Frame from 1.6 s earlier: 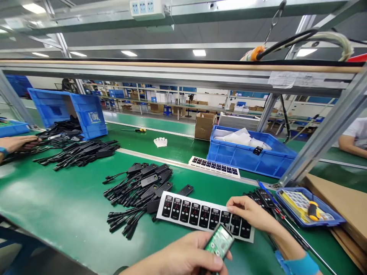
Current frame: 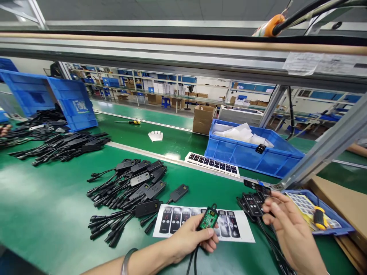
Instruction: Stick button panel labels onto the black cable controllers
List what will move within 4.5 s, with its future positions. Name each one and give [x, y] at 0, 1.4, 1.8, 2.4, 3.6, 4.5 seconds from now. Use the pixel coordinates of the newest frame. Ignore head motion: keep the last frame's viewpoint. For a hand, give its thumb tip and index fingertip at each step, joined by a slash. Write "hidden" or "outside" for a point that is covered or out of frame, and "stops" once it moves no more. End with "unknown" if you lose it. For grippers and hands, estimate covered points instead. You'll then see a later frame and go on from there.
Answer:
controller with exposed green circuit board: [209, 220] [61, 169] stops
black cable controller: [179, 192] [179, 192] [179, 192] [178, 171] [221, 242] [221, 244]
black button panel label: [256, 186] hidden hidden hidden [223, 243] [222, 244]
left hand: [220, 232]/[216, 229] [68, 170]/[62, 165] [142, 173]/[146, 163] [178, 178]/[178, 171] [230, 268]/[224, 237] [230, 264]/[225, 236]

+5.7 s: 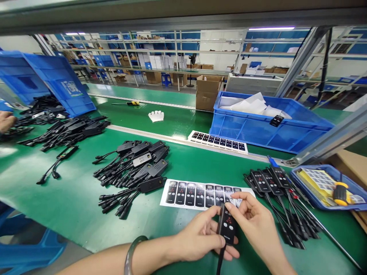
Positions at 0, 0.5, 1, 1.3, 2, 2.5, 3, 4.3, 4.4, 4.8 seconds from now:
black cable controller: [228, 224] [221, 213] [219, 213] [220, 200] [277, 182] stops
black cable controller: [152, 185] [152, 185] [152, 185] [152, 185] [152, 185] [163, 177] [175, 167] [222, 216] stops
black button panel label: [228, 224] [221, 213] [219, 213] [220, 200] [277, 182] stops
black button panel label: [237, 192] [237, 192] [237, 192] [237, 192] [238, 202] [250, 179] [241, 187] [222, 215] stops
left hand: [233, 242]/[231, 218] [219, 208]/[222, 209] [224, 211]/[224, 201] [217, 204]/[220, 189] [211, 224]/[218, 210] [150, 181]/[159, 174] [179, 171]/[179, 164] [226, 235]/[226, 209] stops
right hand: [228, 203]/[231, 198] [215, 226]/[218, 189] [225, 210]/[219, 188] [221, 207]/[224, 183] [240, 190]/[239, 194] [265, 184]/[265, 181] [260, 189]/[254, 186] [226, 203]/[226, 204] [225, 203]/[225, 203] [226, 203]/[227, 198]

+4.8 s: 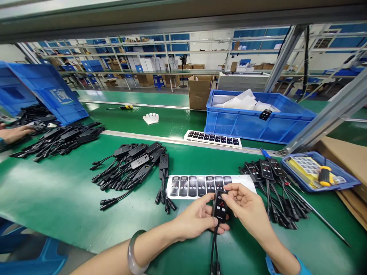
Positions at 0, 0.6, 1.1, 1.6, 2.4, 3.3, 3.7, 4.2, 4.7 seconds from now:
black cable controller: [220, 207] [220, 206] [215, 198] [217, 185] [257, 170] stops
black cable controller: [164, 161] [164, 161] [164, 161] [164, 161] [164, 161] [192, 173] [217, 200] [221, 203] [222, 204]
black button panel label: [220, 206] [219, 206] [215, 199] [217, 185] [257, 170] stops
black button panel label: [228, 181] [228, 181] [228, 181] [228, 185] [228, 190] [231, 192] [227, 198] [221, 202] [222, 203]
left hand: [225, 224]/[225, 200] [222, 210]/[223, 200] [215, 194]/[219, 191] [215, 197]/[218, 183] [209, 214]/[220, 210] [197, 180]/[196, 177] [223, 217]/[220, 196] [227, 221]/[223, 200] [229, 218]/[224, 202]
right hand: [222, 194]/[224, 190] [220, 194]/[219, 187] [216, 202]/[212, 183] [220, 195]/[222, 175] [231, 180]/[229, 182] [240, 184]/[238, 186] [232, 188]/[233, 188] [223, 192]/[226, 193] [223, 191]/[226, 194]

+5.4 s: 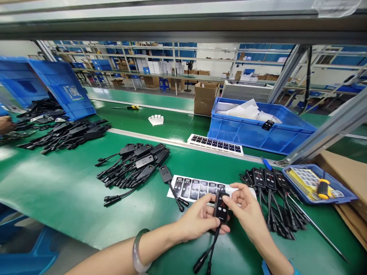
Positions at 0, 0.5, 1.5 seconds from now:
black cable controller: [221, 207] [216, 200] [279, 175]
black button panel label: [222, 207] [216, 200] [279, 175]
left hand: [228, 223]/[221, 206] [216, 196]/[218, 197] [215, 222]/[226, 218]
right hand: [224, 196]/[230, 186] [213, 210]/[217, 183] [278, 180]/[277, 175]

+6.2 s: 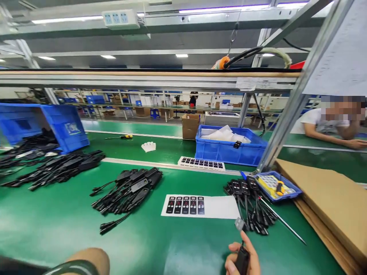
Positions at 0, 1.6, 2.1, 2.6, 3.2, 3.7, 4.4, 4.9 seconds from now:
black button panel label: hidden hidden hidden [219, 178] [223, 201] [221, 205] [213, 214] [212, 215]

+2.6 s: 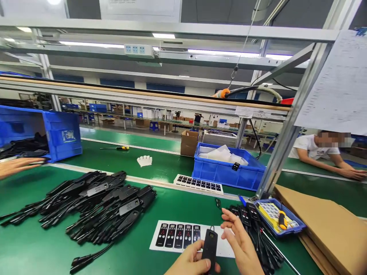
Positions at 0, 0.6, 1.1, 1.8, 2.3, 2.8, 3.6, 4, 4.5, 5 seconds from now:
black cable controller: [210, 249] [205, 246] [204, 249] [208, 252] [209, 253] [209, 254] [209, 254] [206, 251] [204, 248] [203, 238]
black button panel label: [218, 204] [221, 233] [220, 238] [210, 250] [210, 251] [210, 252] [211, 255] [206, 251] [204, 248] [203, 238]
left hand: [212, 261]/[213, 250] [207, 256]/[211, 245] [208, 267]/[212, 246] outside/[214, 248] [214, 272]/[216, 248] [216, 274]/[216, 249] [216, 274]/[216, 251] [205, 242]/[211, 247] [206, 242]/[207, 242] [202, 239]/[204, 228]
right hand: [226, 227]/[223, 212] [232, 225]/[230, 224] [226, 226]/[225, 230] [212, 236]/[216, 241] [211, 237]/[215, 242] [211, 237]/[216, 244] [212, 236]/[216, 234] [203, 256]/[205, 233] [208, 245]/[202, 230] [206, 255]/[203, 225]

